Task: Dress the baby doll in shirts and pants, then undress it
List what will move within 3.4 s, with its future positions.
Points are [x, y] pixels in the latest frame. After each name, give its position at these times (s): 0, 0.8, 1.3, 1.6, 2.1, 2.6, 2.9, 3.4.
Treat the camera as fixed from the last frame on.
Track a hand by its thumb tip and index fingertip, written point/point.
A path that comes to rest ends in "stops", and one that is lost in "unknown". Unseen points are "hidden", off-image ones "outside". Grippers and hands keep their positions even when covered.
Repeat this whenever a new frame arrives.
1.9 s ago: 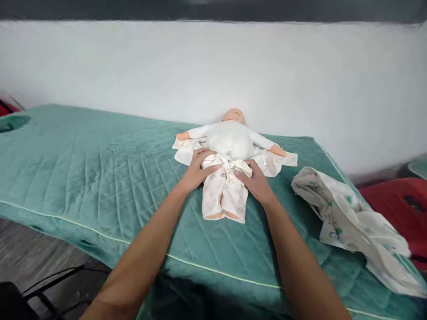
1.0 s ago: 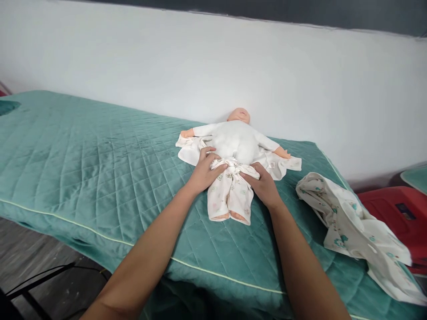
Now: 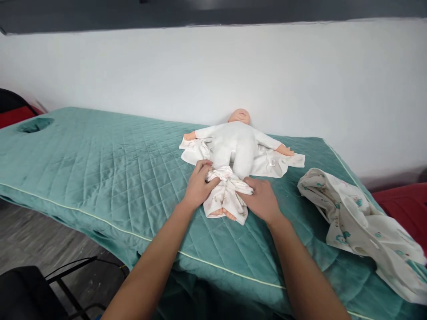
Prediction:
cream baby pants with small floral print: [227, 195] [228, 195] [226, 199] [228, 199] [229, 199] [227, 207] [226, 212] [228, 253]
left hand: [217, 177]/[215, 173] [219, 189]/[211, 192] [215, 186]/[212, 184] [215, 186]/[212, 185] [223, 213]/[217, 199] [226, 221]/[214, 203] [223, 221]/[211, 212] [216, 259]/[205, 245]
right hand: [236, 188]/[250, 195] [240, 181]/[247, 185] [236, 200]/[245, 206] [236, 198]/[240, 203] [242, 193]/[244, 196] [238, 217]/[237, 211] [231, 228]/[237, 209] [234, 251]/[239, 232]

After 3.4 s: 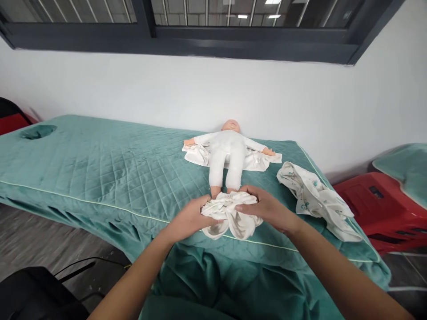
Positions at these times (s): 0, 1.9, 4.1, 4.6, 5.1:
baby doll: [228, 147] [228, 147] [229, 148] [161, 130] [140, 127]
cream baby pants with small floral print: [230, 213] [234, 160] [195, 190] stops
left hand: [222, 219]/[213, 214] [200, 92]/[175, 110] unknown
right hand: [235, 206]/[236, 200] [278, 81]/[300, 92] [226, 126]/[232, 130] [178, 118]/[185, 121] [189, 125]/[195, 134]

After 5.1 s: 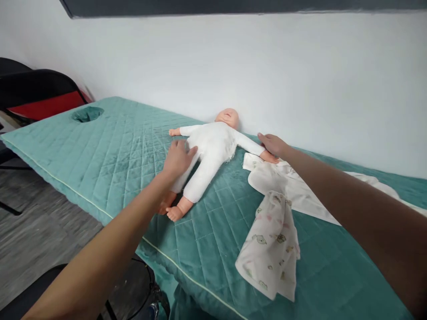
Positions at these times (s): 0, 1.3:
baby doll: [212, 145] [251, 189]
cream baby pants with small floral print: [270, 247] [395, 307]
cream baby shirt with small floral print: [294, 187] outside
left hand: [201, 145]/[194, 141] [394, 277]/outside
right hand: [256, 133]/[260, 145] outside/[385, 284]

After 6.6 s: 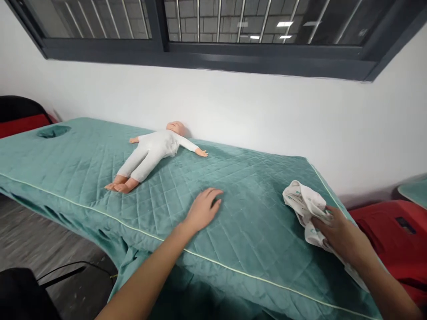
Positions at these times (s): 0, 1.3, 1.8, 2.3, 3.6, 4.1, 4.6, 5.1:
white baby shirt with teal print: hidden [223, 202] [224, 194] [227, 194] [247, 162] [244, 196] [236, 204] [239, 199]
white baby pants with teal print: hidden [224, 177] hidden hidden [346, 237] stops
left hand: [218, 201]/[224, 194] [205, 174]/[209, 175] [198, 173]/[205, 171] [200, 175]/[206, 173] [197, 135]/[200, 130] [205, 161]/[202, 157] [222, 181]/[219, 175] [228, 178]/[219, 167]

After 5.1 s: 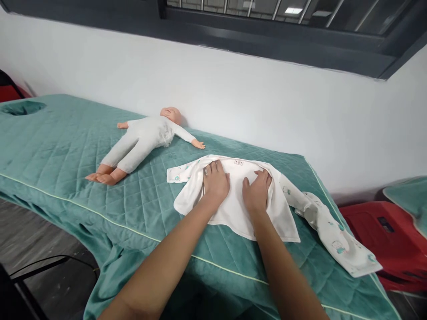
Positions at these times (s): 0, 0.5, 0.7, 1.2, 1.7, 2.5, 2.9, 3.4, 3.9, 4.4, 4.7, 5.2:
white baby shirt with teal print: [236, 196] [237, 190] [238, 185] [238, 179] [236, 178] [237, 177] [236, 175] [234, 176] [236, 175] [236, 178] stops
left hand: [225, 173]/[217, 161] [230, 167]/[224, 156] [231, 161]/[224, 151] [233, 158]/[225, 152] [232, 161]/[223, 154] [226, 178]/[225, 171] [195, 161]/[196, 156] [190, 152]/[188, 146] [187, 145]/[191, 143] [183, 147]/[186, 143] [182, 148]/[186, 145] [186, 149]/[187, 145]
right hand: [248, 178]/[253, 171] [247, 176]/[254, 169] [247, 170]/[254, 164] [246, 164]/[252, 162] [241, 167]/[252, 163] [244, 185]/[251, 176] [238, 202]/[243, 188] [220, 160]/[226, 154] [212, 166]/[217, 157] [198, 193]/[201, 176] [264, 162]/[269, 154] [286, 180]/[291, 179]

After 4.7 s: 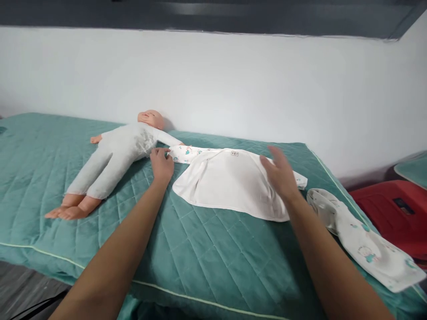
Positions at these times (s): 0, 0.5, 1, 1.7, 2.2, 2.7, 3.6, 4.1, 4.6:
left hand: [167, 157]/[171, 152] [172, 157]/[172, 152] [168, 159]/[170, 154] [192, 169]/[191, 168] [182, 159]/[180, 157] [176, 165]/[173, 159] [170, 165]/[170, 162] [171, 166]/[172, 162] [172, 165]/[174, 162]
right hand: [262, 160]/[267, 150] [291, 175]/[296, 173] [288, 169]/[290, 162] [235, 182]/[237, 173] [241, 178]/[246, 169] [234, 181]/[236, 171] [206, 167]/[212, 156] [191, 189]/[198, 172] [177, 217]/[187, 189]

